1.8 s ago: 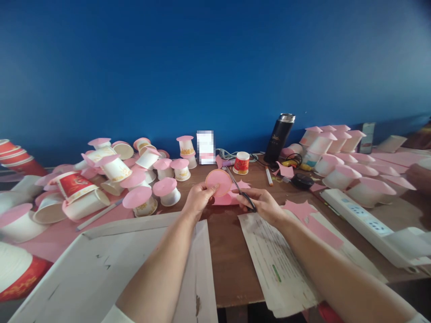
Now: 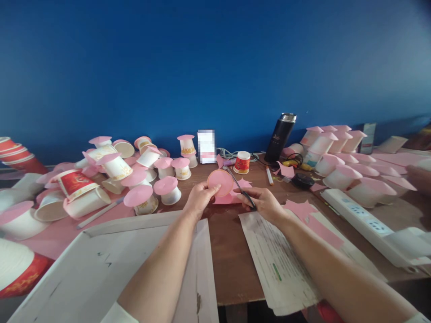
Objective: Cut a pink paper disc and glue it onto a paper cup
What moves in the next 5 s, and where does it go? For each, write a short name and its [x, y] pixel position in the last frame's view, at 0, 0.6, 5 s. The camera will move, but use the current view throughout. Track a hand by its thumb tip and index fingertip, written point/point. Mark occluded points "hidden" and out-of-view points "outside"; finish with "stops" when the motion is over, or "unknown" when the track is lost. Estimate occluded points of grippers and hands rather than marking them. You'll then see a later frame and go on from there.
pink paper with partly cut disc: [221, 182] [221, 182] [215, 189]

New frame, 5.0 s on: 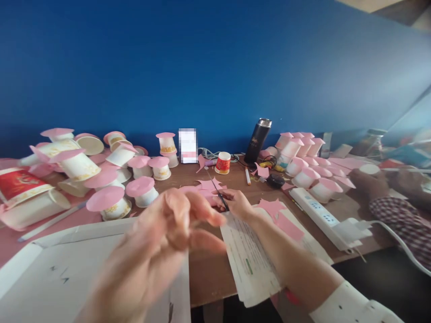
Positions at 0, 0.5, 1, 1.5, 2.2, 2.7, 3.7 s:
pink paper with partly cut disc: [197, 189] [197, 189] [194, 177] [193, 175] [197, 174] [206, 161] [206, 165]

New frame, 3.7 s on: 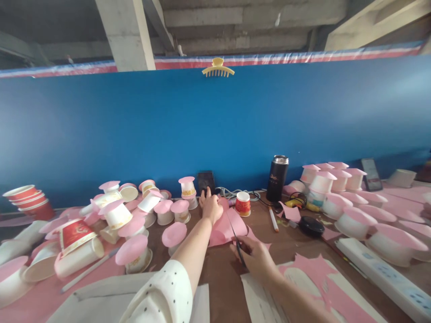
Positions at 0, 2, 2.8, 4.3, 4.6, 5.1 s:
pink paper with partly cut disc: [223, 208] [212, 231] [213, 230] [214, 233] stops
left hand: [219, 203]/[219, 204] [209, 228]/[207, 227] [212, 228]/[211, 225] stops

